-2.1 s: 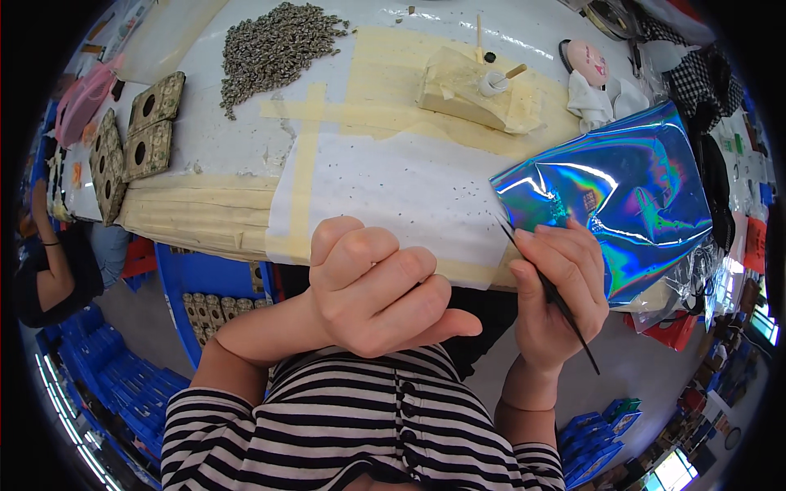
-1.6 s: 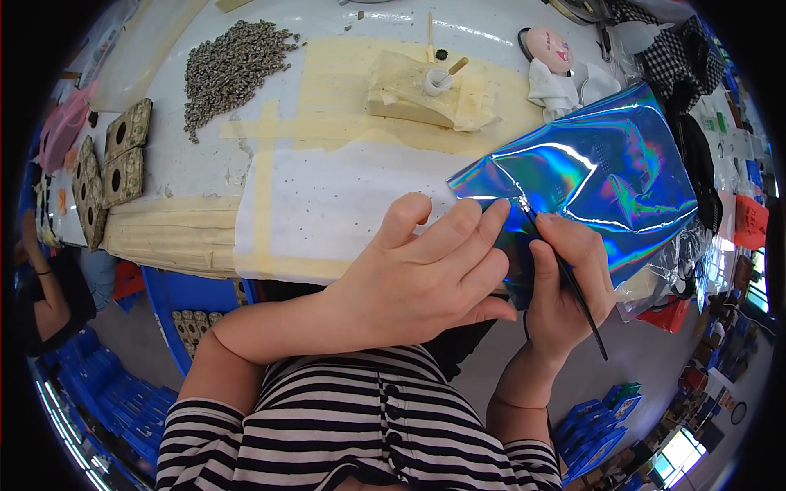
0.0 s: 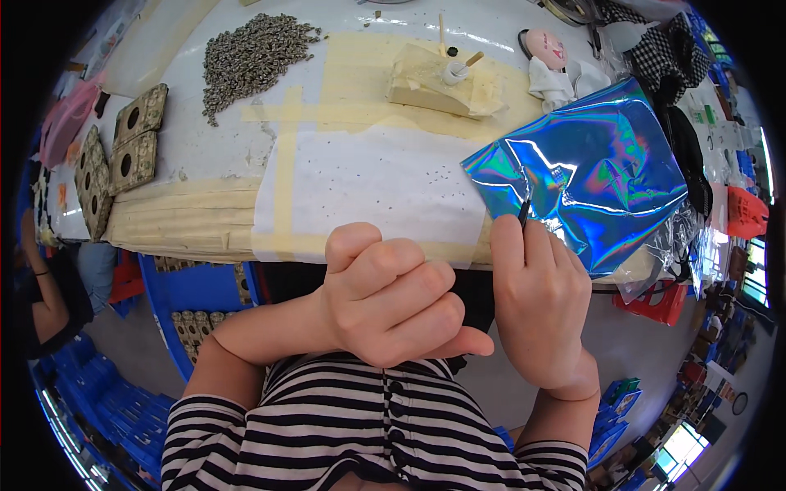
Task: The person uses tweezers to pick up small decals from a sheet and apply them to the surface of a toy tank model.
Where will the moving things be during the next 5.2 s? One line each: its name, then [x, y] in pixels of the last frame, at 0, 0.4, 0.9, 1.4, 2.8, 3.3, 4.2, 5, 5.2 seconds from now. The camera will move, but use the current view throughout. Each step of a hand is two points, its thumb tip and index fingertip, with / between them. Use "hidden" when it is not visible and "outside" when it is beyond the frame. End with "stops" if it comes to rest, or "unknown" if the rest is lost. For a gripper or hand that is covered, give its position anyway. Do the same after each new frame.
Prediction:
black tweezers: [524, 212] [529, 211] [599, 293] [595, 293] [528, 276] [587, 283] [564, 269] stops
blue holographic decal sheet: [582, 178] [588, 182] [632, 176] [633, 180] [605, 180] [597, 184] [590, 167] stops
left hand: [480, 348]/[432, 307] [476, 329]/[432, 301] [490, 214]/[507, 187] [502, 205]/[507, 199] [451, 243]/[477, 216] [495, 291]/[506, 241] [504, 281]/[504, 218] [503, 285]/[499, 227] [504, 284]/[499, 227]
right hand: [510, 250]/[511, 258] [513, 246]/[516, 250] [586, 228]/[606, 247] [581, 230]/[603, 246] [529, 236]/[541, 241] [590, 293]/[579, 226] [527, 231]/[548, 208] stops

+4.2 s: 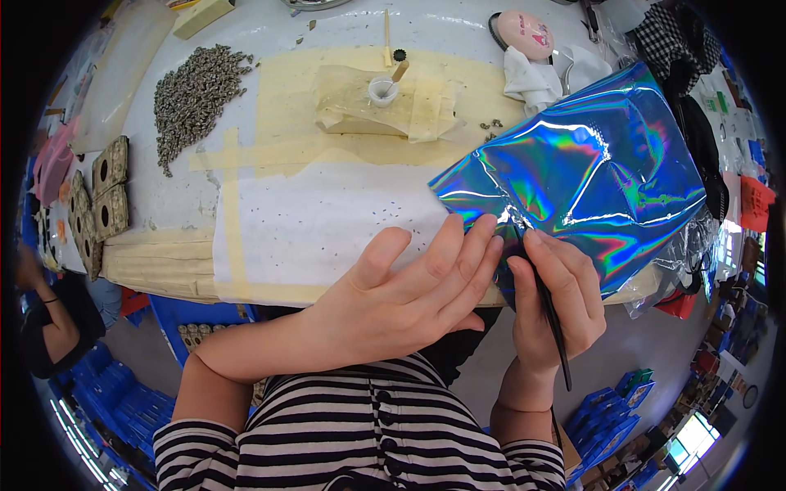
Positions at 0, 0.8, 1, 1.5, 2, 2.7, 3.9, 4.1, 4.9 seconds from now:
black tweezers: [547, 304] [544, 308] [548, 307] [509, 304] [506, 297] [529, 305] [554, 283] [555, 283] [570, 277]
left hand: [480, 313]/[480, 244] [479, 317]/[473, 254] [479, 317]/[473, 255] [453, 310]/[443, 299] [464, 322]/[450, 305] [455, 316]/[391, 304] [493, 301]/[487, 219] stops
right hand: [507, 257]/[529, 234] [506, 254]/[523, 232] [506, 256]/[526, 232] [448, 272]/[456, 244] [449, 273]/[460, 245] [470, 282]/[493, 251] [506, 241]/[530, 213] [507, 239]/[530, 212] [516, 234]/[537, 209]

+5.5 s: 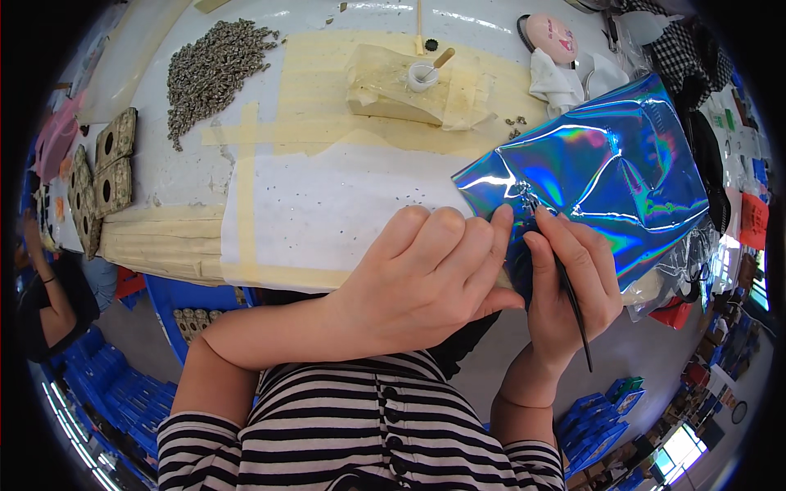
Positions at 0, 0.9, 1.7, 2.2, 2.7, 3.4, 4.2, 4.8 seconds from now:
black tweezers: [566, 282] [564, 285] [583, 273] [583, 275] [528, 279] [533, 283] [542, 275] [591, 281]
left hand: [505, 295]/[504, 213] [507, 296]/[503, 215] [505, 302]/[504, 227] [506, 301]/[502, 228] [491, 361]/[431, 345] [494, 356]/[440, 339] [485, 304]/[423, 271] [504, 330]/[485, 256]
right hand: [523, 236]/[544, 211] [520, 238]/[541, 213] [533, 229]/[552, 210] [535, 230]/[553, 210] [467, 250]/[483, 221] [472, 256]/[493, 219] [477, 251]/[501, 217] [537, 238]/[559, 216]

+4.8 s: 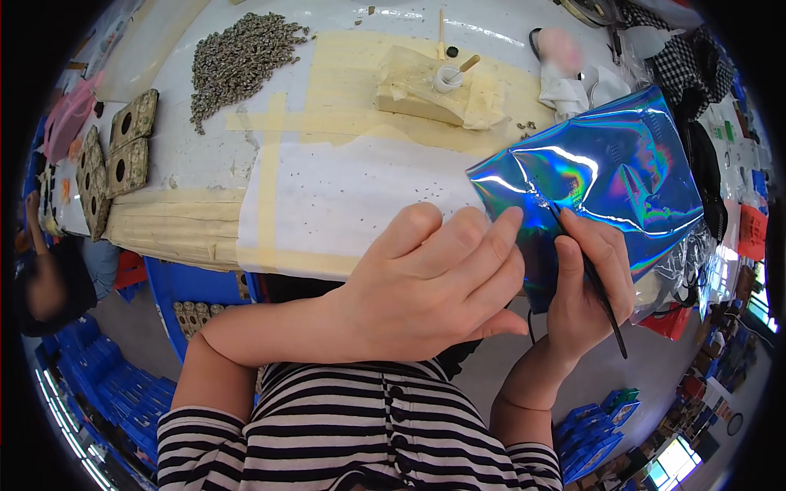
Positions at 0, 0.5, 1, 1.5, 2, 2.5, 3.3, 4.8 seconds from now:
black tweezers: [593, 276] [578, 287] [574, 277] [585, 270] [579, 276] [570, 281] [591, 310] [624, 310]
blue holographic decal sheet: [597, 191] [596, 190] [595, 188] [594, 188] [594, 187] [594, 188] [593, 192] [632, 197]
left hand: [511, 322]/[495, 250] [513, 314]/[510, 237] [515, 312]/[509, 236] [515, 312]/[510, 237] [518, 309]/[508, 237] [518, 308]/[505, 242] [512, 318]/[505, 280] [542, 321]/[533, 259]
right hand: [543, 235]/[564, 215] [532, 251]/[556, 227] [527, 241]/[551, 215] [535, 236]/[557, 213] [532, 235]/[554, 213] [526, 238]/[548, 216] [547, 279]/[570, 251] [656, 324]/[614, 267]

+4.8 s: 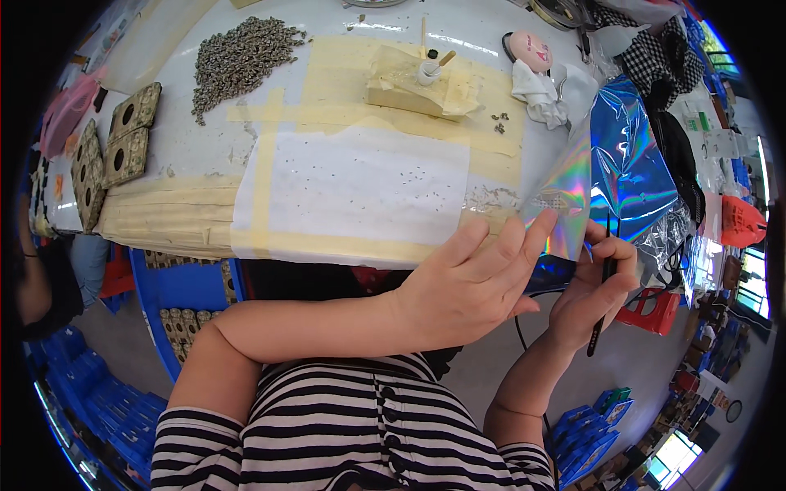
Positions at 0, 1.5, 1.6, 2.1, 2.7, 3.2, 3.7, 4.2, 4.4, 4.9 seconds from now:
black tweezers: [607, 282] [591, 287] [591, 288] [521, 250] [526, 232] [544, 169] [631, 242] [617, 289] [602, 289] [562, 290]
blue holographic decal sheet: [604, 178] [604, 182] [604, 182] [618, 174] [616, 168] [617, 162] [600, 171] [587, 181] [582, 180] [578, 178]
left hand: [528, 302]/[514, 241] [522, 293]/[531, 240] [521, 293]/[530, 240] [501, 293]/[520, 263] [506, 293]/[528, 263] [515, 291]/[535, 261] [526, 299]/[539, 246] [509, 306]/[524, 219] [506, 292]/[517, 222] [490, 269]/[513, 210]
right hand: [640, 289]/[593, 245] [555, 252]/[577, 228] [554, 256]/[578, 230] [473, 229]/[479, 191] [465, 216]/[480, 188] [470, 166]/[482, 161] [611, 201]/[586, 177] [639, 309]/[615, 236] [619, 314]/[613, 231] [525, 264]/[556, 234]

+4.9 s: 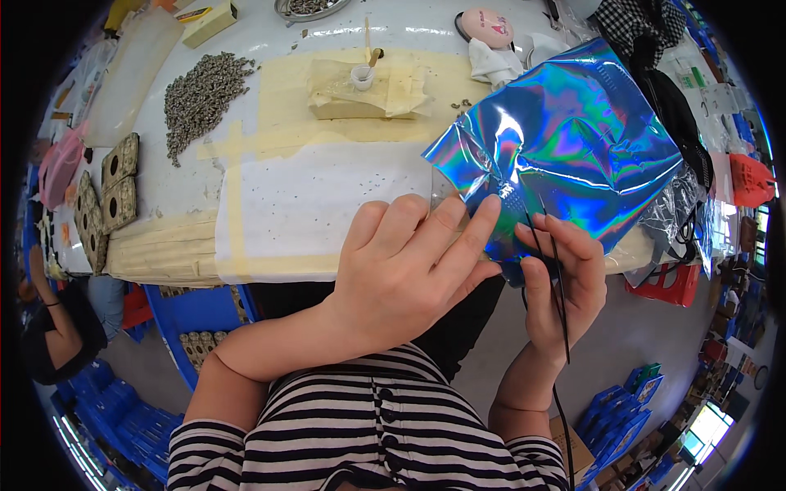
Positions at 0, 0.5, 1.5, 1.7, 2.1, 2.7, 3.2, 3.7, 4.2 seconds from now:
black tweezers: [556, 282] [562, 272] [610, 261] [607, 253] [599, 255] stops
blue holographic decal sheet: [560, 157] [562, 157] [596, 159] [595, 155] [592, 152] stops
left hand: [476, 268]/[489, 203] [485, 267]/[493, 198] [513, 239]/[527, 198] [518, 229]/[521, 169] [518, 231]/[510, 161] [505, 219]/[544, 189] [506, 212]/[532, 191] [507, 214]/[538, 191] [505, 214]/[539, 191]
right hand: [513, 259]/[545, 221] [514, 247]/[539, 212] [586, 218]/[610, 222] [584, 214]/[608, 216] [576, 212]/[595, 218] [569, 212]/[588, 219] stops

